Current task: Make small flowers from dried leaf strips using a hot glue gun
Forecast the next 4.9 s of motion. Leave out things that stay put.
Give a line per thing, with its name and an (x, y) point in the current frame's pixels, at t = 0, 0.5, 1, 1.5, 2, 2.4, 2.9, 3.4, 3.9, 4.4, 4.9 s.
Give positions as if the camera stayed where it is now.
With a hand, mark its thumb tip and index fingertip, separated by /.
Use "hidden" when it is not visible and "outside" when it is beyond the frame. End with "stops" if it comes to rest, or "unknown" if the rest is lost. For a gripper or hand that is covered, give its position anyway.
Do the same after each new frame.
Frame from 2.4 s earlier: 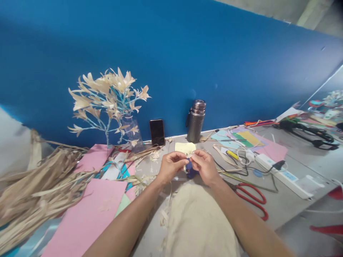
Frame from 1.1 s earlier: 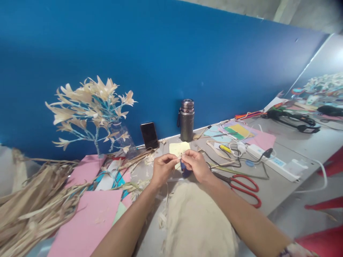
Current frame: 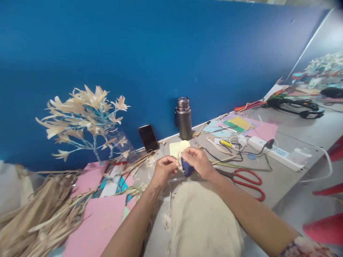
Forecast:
small dried leaf flower: (180, 161) (179, 161) (177, 159) (179, 160) (179, 159) (178, 159) (176, 161) (179, 164) (180, 174) (180, 175) (177, 169)
left hand: (180, 164)/(177, 164) (178, 160)/(177, 162) (177, 159)/(176, 161) (179, 160)/(178, 160) (179, 160)/(179, 161) (179, 159)/(178, 162) (175, 165)/(173, 167) (180, 170)/(177, 170) (180, 181)/(178, 178) (178, 179)/(178, 177) (175, 170)/(176, 170)
right hand: (182, 153)/(184, 159) (181, 153)/(184, 159) (178, 160)/(180, 157) (179, 157)/(184, 161) (179, 157)/(183, 161) (180, 155)/(182, 154) (179, 158)/(180, 160) (179, 164)/(181, 166) (180, 171)/(180, 173) (181, 171)/(179, 174) (179, 171)/(177, 168)

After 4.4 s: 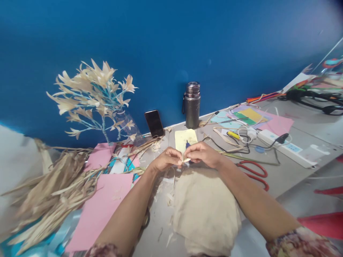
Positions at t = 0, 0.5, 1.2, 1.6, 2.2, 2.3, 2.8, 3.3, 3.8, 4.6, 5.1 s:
small dried leaf flower: (185, 160) (182, 155) (184, 151) stops
left hand: (183, 164)/(182, 162) (181, 156)/(181, 155) (183, 156)/(181, 156) (184, 155)/(180, 154) (182, 148)/(182, 148) (180, 145)/(178, 149) (183, 151)/(182, 149) (184, 151)/(182, 152) (183, 150)/(182, 153) (181, 150)/(180, 152) (183, 151)/(183, 153)
right hand: (187, 156)/(184, 160) (184, 156)/(182, 154) (186, 144)/(186, 150) (186, 145)/(188, 149) (187, 143)/(188, 148) (187, 143)/(189, 148) (188, 143)/(187, 148) (187, 143)/(187, 148) (192, 136)/(193, 148) (189, 139)/(191, 147) (184, 145)/(187, 151)

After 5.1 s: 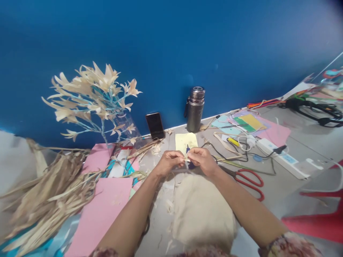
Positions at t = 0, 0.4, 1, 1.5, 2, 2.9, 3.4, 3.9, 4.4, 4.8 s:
right hand: (187, 154)/(189, 159) (187, 154)/(189, 158) (188, 154)/(187, 157) (188, 152)/(187, 157) (188, 152)/(188, 159) (189, 150)/(190, 156) (191, 147)/(190, 151) (190, 151)/(188, 158) (187, 154)/(187, 159) (187, 153)/(188, 161)

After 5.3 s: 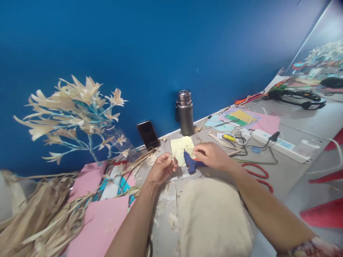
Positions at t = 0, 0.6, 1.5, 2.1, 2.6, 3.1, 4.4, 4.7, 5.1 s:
small dried leaf flower: (174, 158) (173, 151) (169, 155) (170, 159) (172, 159) (171, 159) (164, 158) (171, 136) (168, 178)
blue hot glue gun: (191, 163) (192, 163) (198, 149) (196, 153) (197, 154) (198, 153) (193, 165) stops
left hand: (173, 159)/(172, 162) (173, 154)/(171, 156) (169, 156)/(169, 157) (171, 161)/(171, 159) (172, 163)/(171, 161) (172, 162)/(171, 160) (167, 164)/(167, 162) (171, 139)/(169, 141) (169, 187)/(166, 178)
right hand: (193, 153)/(195, 158) (199, 165)/(197, 161) (201, 154)/(193, 155) (199, 159)/(194, 163) (199, 160)/(193, 162) (200, 160)/(193, 162) (197, 160)/(192, 156) (193, 156)/(192, 159) (189, 219)/(187, 225)

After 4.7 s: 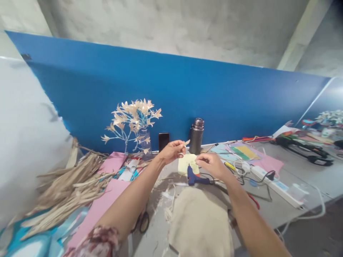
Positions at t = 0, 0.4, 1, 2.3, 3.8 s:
small dried leaf flower: (185, 144) (181, 163) (145, 200) (143, 162) (143, 169)
left hand: (185, 146)/(183, 147) (181, 167)/(178, 165) (145, 202)/(145, 201) (142, 166)/(139, 168) (142, 170)/(141, 173)
right hand: (197, 163)/(196, 166) (184, 204)/(182, 209) (168, 203)/(168, 209) (166, 164)/(167, 165) (159, 162)/(158, 162)

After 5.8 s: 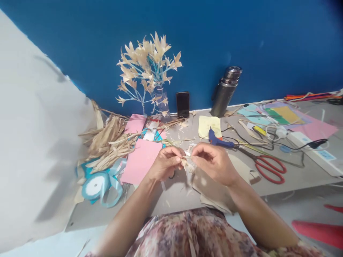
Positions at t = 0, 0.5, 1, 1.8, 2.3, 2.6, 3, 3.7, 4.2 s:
small dried leaf flower: (185, 162) (187, 164) (183, 166) (172, 155) (174, 154) (173, 154) (172, 149) (182, 149) (196, 146)
small dried leaf piece: (189, 158) (190, 162) (187, 165) (175, 151) (176, 150) (176, 150) (176, 148) (185, 151) (198, 142)
left hand: (183, 160)/(181, 159) (185, 161)/(185, 154) (181, 163)/(180, 160) (173, 155)/(171, 153) (176, 155)/(173, 153) (177, 154)/(175, 154) (176, 154)/(175, 156) (183, 147)/(180, 149) (195, 143)/(193, 146)
right hand: (193, 158)/(194, 161) (195, 161)/(195, 165) (190, 164)/(191, 168) (175, 154)/(175, 155) (176, 151)/(176, 155) (175, 151)/(176, 156) (178, 149)/(176, 151) (189, 150)/(186, 153) (201, 139)/(200, 144)

